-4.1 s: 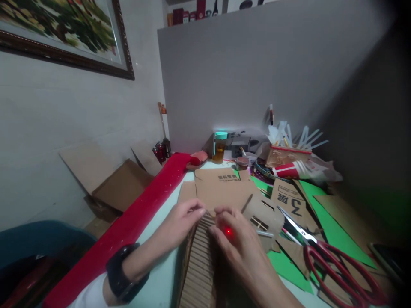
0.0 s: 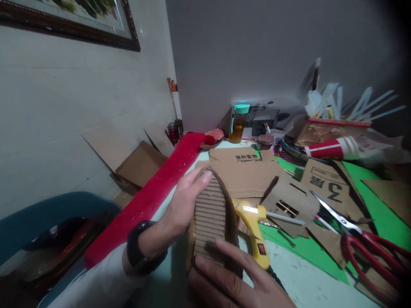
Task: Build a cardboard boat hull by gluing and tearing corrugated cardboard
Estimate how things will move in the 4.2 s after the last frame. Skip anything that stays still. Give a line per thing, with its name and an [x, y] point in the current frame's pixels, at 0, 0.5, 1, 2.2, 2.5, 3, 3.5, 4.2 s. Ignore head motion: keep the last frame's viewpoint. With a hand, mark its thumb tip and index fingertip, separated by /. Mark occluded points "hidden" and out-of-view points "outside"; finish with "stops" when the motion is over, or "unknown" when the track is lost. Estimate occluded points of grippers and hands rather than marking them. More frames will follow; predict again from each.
ribbed corrugated cardboard strip: [209, 240] [208, 250] [223, 261] [214, 254] [213, 255] [217, 259] [211, 257] [213, 247]
cardboard boat hull: [226, 238] [227, 243] [240, 260] [228, 255] [232, 257] [236, 259] [231, 253] [228, 240]
left hand: [213, 170]/[220, 180] [210, 170]/[218, 181] [228, 187]/[233, 199] [228, 188]/[232, 203] [224, 181]/[230, 193] [229, 189]/[234, 207] [208, 168]/[216, 180] [198, 164]/[203, 173]
right hand: outside/[183, 284] [245, 238]/[238, 209] [238, 223]/[249, 239] [231, 226]/[239, 245] [236, 217]/[239, 238] [236, 217]/[236, 235] [238, 221]/[243, 238] [220, 259]/[215, 222]

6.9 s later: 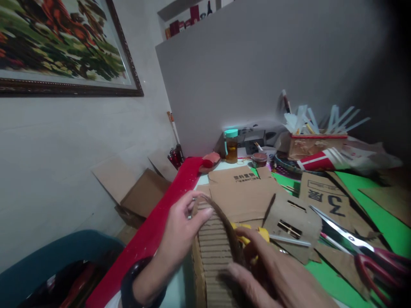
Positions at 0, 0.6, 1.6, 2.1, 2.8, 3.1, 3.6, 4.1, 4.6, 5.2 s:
ribbed corrugated cardboard strip: [217, 269] [234, 297] [237, 298] [238, 296] [238, 301] [235, 301] [241, 297] [244, 302] [247, 304] [197, 255]
cardboard boat hull: [232, 255] [249, 296] [254, 304] [255, 302] [254, 302] [249, 301] [258, 298] [262, 304] [266, 307] [183, 261]
left hand: [214, 208]/[212, 200] [245, 241]/[255, 223] [249, 247]/[260, 227] [252, 249]/[263, 233] [251, 247]/[264, 236] [249, 242]/[262, 234] [253, 250]/[263, 245] [255, 251]/[264, 252] [247, 240]/[254, 253] [185, 189]/[190, 201]
right hand: [239, 256]/[232, 230] [250, 243]/[239, 242] [254, 241]/[253, 250] [262, 247]/[258, 257] [246, 256]/[242, 257] [246, 267]/[239, 254] [258, 253]/[251, 242] [256, 250]/[247, 239] [253, 239]/[245, 245] [219, 297]/[199, 291]

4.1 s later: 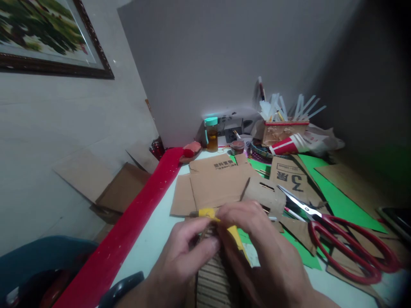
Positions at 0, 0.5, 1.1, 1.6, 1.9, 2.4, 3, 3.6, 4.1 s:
ribbed corrugated cardboard strip: [213, 286] [217, 286] [168, 247] [170, 255] [173, 254] [172, 256] [174, 260] [178, 270] [177, 268]
cardboard boat hull: [230, 284] [234, 286] [152, 256] [154, 264] [156, 262] [157, 265] [158, 269] [161, 278] [159, 273]
left hand: [226, 234]/[235, 233] [220, 224]/[227, 236] [157, 179]/[164, 192] [159, 180]/[163, 196] [163, 182]/[165, 196] [164, 183]/[165, 197] [170, 184]/[168, 200] [177, 190]/[178, 202] [176, 189]/[177, 199]
right hand: [228, 232]/[218, 223] [225, 223]/[217, 230] [187, 288]/[168, 284] [187, 299]/[171, 291] [185, 295]/[176, 290] [189, 295]/[178, 289] [184, 299]/[174, 294] [195, 289]/[178, 259] [193, 276]/[172, 243]

